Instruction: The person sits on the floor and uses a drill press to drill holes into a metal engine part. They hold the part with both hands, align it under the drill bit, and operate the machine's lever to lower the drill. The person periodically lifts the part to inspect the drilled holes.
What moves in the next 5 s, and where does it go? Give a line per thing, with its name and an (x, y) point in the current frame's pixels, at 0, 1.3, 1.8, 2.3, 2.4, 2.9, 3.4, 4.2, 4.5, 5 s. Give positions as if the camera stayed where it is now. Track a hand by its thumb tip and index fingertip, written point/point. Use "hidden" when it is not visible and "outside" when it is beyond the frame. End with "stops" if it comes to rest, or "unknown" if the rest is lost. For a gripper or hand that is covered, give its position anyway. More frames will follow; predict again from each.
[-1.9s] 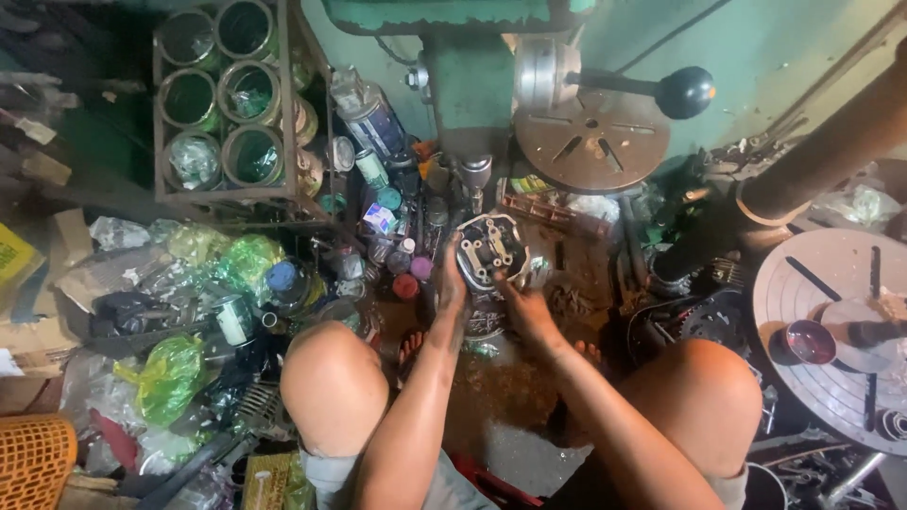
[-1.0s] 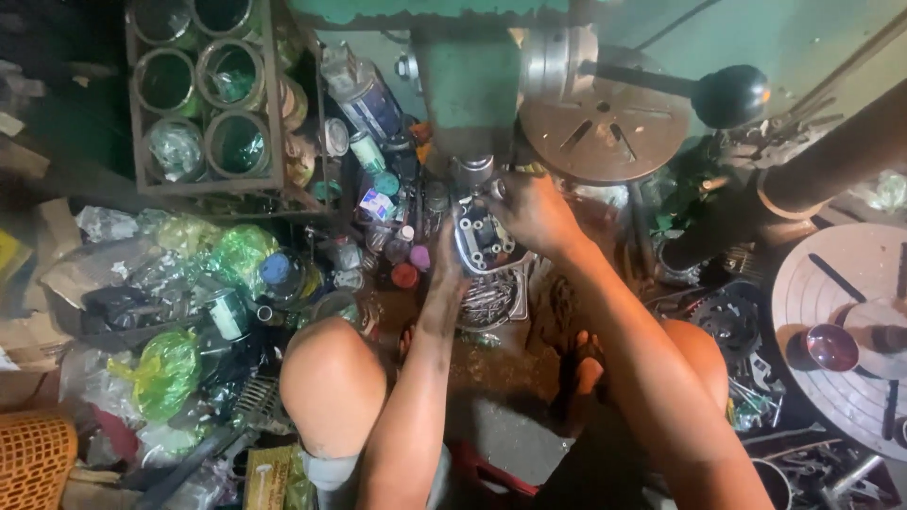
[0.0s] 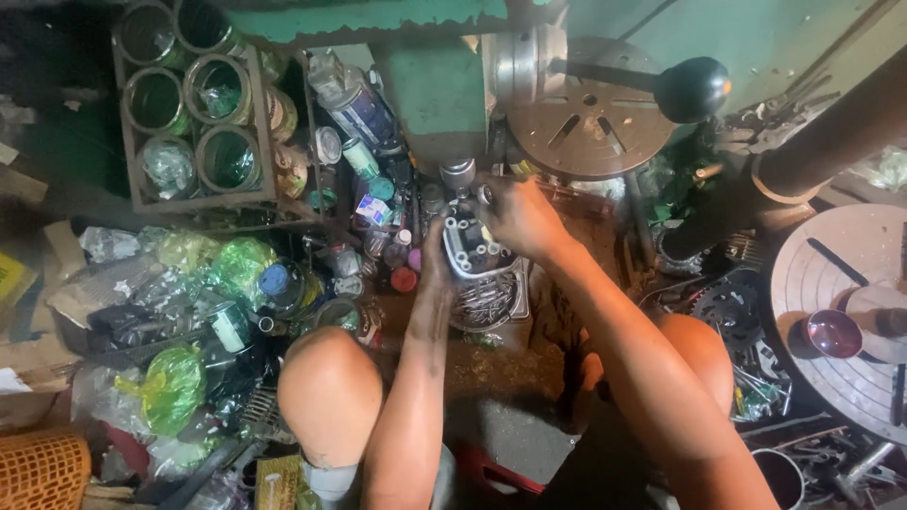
metal ring wrench: (486, 197) (532, 293) (506, 305) (567, 238) (563, 231) (521, 173) (568, 230) (551, 260) (566, 239) (523, 179)
left hand: (457, 208)/(458, 213) (440, 224)/(453, 224) (399, 269)/(445, 237) (445, 206)/(459, 219) (448, 205)/(460, 218) (450, 206)/(464, 211) (447, 201)/(456, 213) (454, 202)/(461, 218) (452, 204)/(455, 224) (458, 202)/(470, 211)
right hand: (473, 216)/(471, 199) (500, 294)/(501, 288) (499, 301)/(483, 286) (580, 232)/(582, 224) (566, 229)/(585, 225) (553, 143)/(551, 150) (546, 203)/(516, 211) (528, 194)/(516, 231) (538, 184)/(505, 214) (546, 125)/(528, 158)

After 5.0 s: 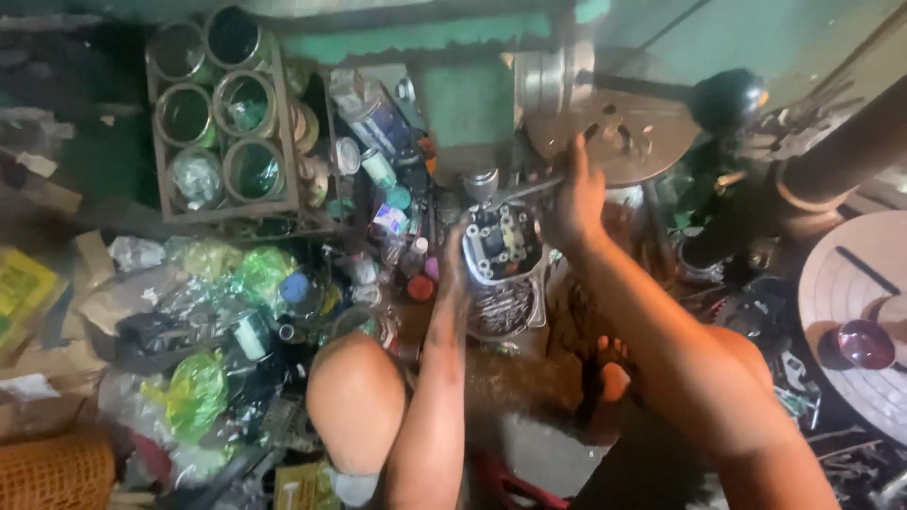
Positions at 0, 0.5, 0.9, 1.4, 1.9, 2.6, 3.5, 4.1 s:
metal ring wrench: (546, 184) (606, 228) (550, 284) (631, 156) (589, 191) (548, 225) stops
left hand: (481, 208)/(492, 216) (471, 201)/(480, 216) (461, 209)/(472, 219) (485, 203)/(491, 213) (463, 207)/(446, 212) (372, 22)/(338, 17) (505, 193)/(497, 197) (503, 189)/(509, 187)
right hand: (569, 131)/(551, 163) (595, 184)/(559, 214) (529, 237)/(497, 268) (671, 108)/(649, 127) (514, 228)/(519, 237) (525, 236)/(523, 248) (530, 251)/(526, 247) (524, 236)/(519, 247)

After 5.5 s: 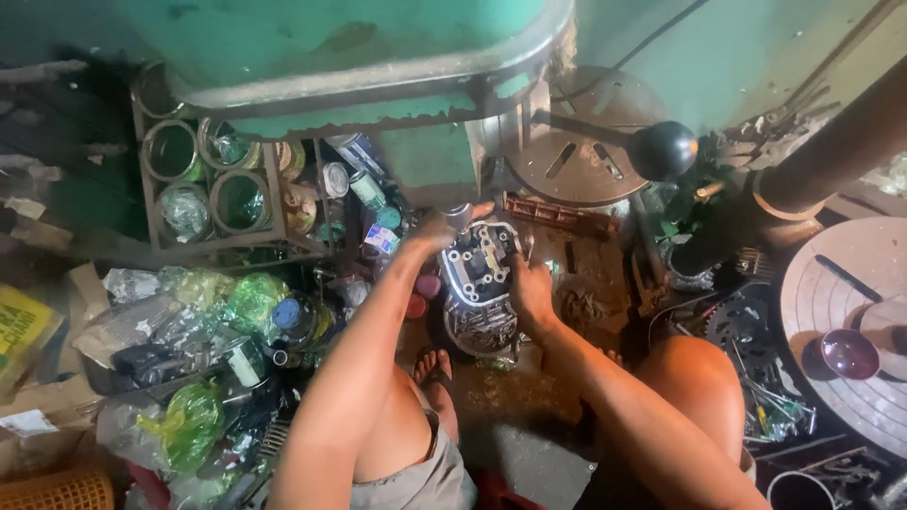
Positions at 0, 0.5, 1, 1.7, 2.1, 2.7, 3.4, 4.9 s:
left hand: (472, 218)/(492, 208) (471, 236)/(491, 218) (465, 234)/(462, 218) (476, 219)/(474, 218) stops
right hand: (505, 260)/(501, 266) (500, 260)/(498, 273) (514, 246)/(510, 283) (517, 246)/(516, 276) (518, 245)/(519, 280) (514, 246)/(515, 274) (522, 251)/(517, 262) (517, 245)/(516, 273)

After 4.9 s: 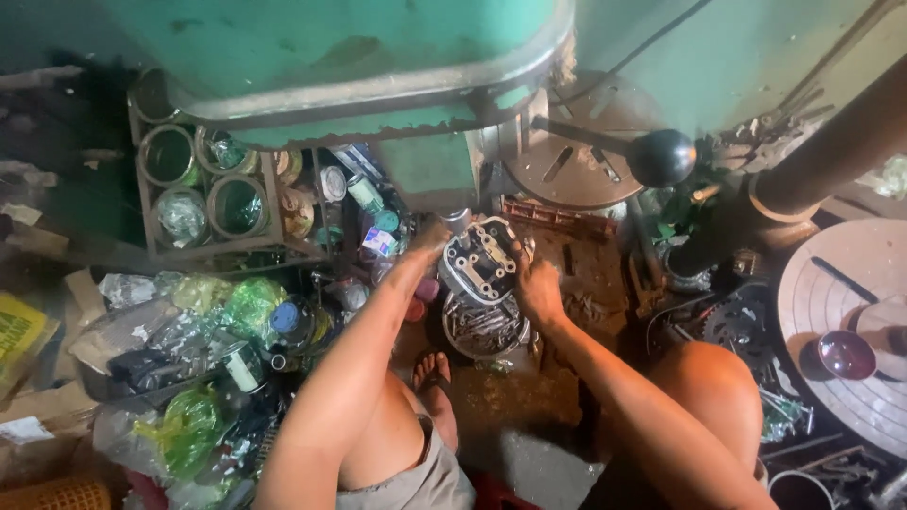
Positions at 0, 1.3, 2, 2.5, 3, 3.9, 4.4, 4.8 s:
right hand: (515, 249)/(515, 277) (511, 248)/(515, 270) (511, 249)/(513, 251) (509, 245)/(511, 269) (512, 245)/(518, 260) stops

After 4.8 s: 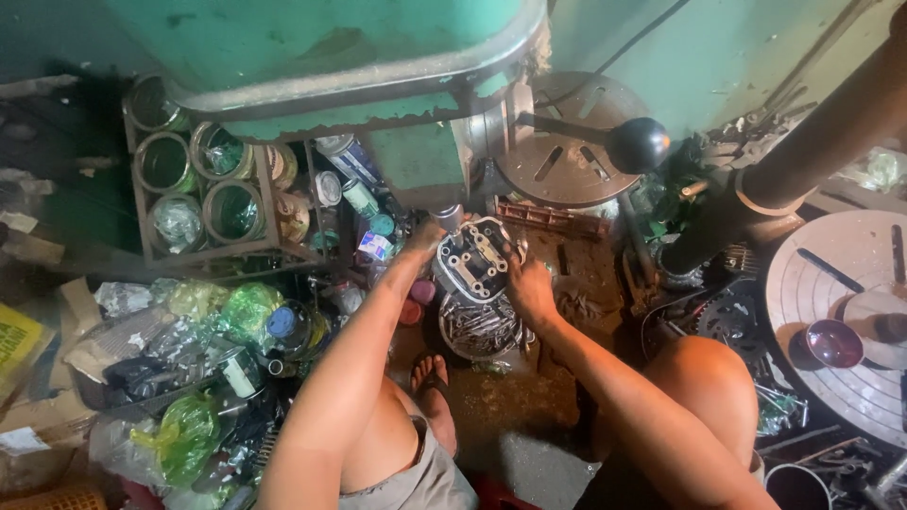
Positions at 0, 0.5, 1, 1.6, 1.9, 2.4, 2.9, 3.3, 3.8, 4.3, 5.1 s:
left hand: (464, 227)/(466, 223) (465, 224)/(469, 220) (462, 225)/(467, 220) (467, 228)/(470, 222) (465, 225)/(469, 224) (466, 233)/(474, 225) (469, 224)/(474, 219) (463, 219)/(469, 219) (465, 221)/(470, 212) (469, 231)/(474, 226) (361, 138)/(375, 148)
right hand: (503, 248)/(508, 257) (507, 258)/(505, 260) (504, 257)/(508, 266) (505, 256)/(507, 269) (504, 259)/(507, 278) (505, 257)/(510, 273) (500, 259)/(508, 274) (506, 260)/(513, 285) (500, 261)/(506, 274) (506, 256)/(512, 270) (505, 265)/(508, 257)

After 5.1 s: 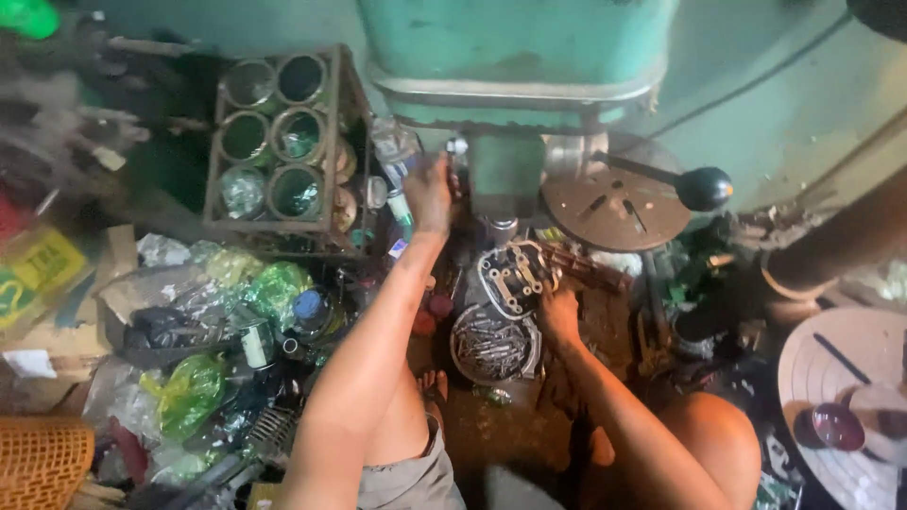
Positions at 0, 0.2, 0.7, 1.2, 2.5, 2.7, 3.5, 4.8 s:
metal engine cylinder head: (516, 278) (513, 285) (511, 285) (514, 284) (510, 286) (512, 287) (515, 288) (516, 329)
metal ring wrench: (556, 279) (552, 284) (552, 288) (562, 283) (590, 339) (571, 345) (597, 285) (587, 361)
left hand: (441, 155)/(449, 167) (408, 118)/(414, 109) (367, 77)/(382, 75) (483, 264)/(499, 271) (477, 269)/(488, 266) (475, 271)/(486, 269) (475, 274)/(475, 272) (485, 310)/(507, 310)
right hand: (538, 293)/(541, 287) (538, 285)/(533, 292) (534, 291)/(534, 307) (536, 284)/(555, 288) (585, 309)/(546, 330) (562, 320)/(528, 335) (605, 258)/(604, 275) (604, 313)/(589, 312)

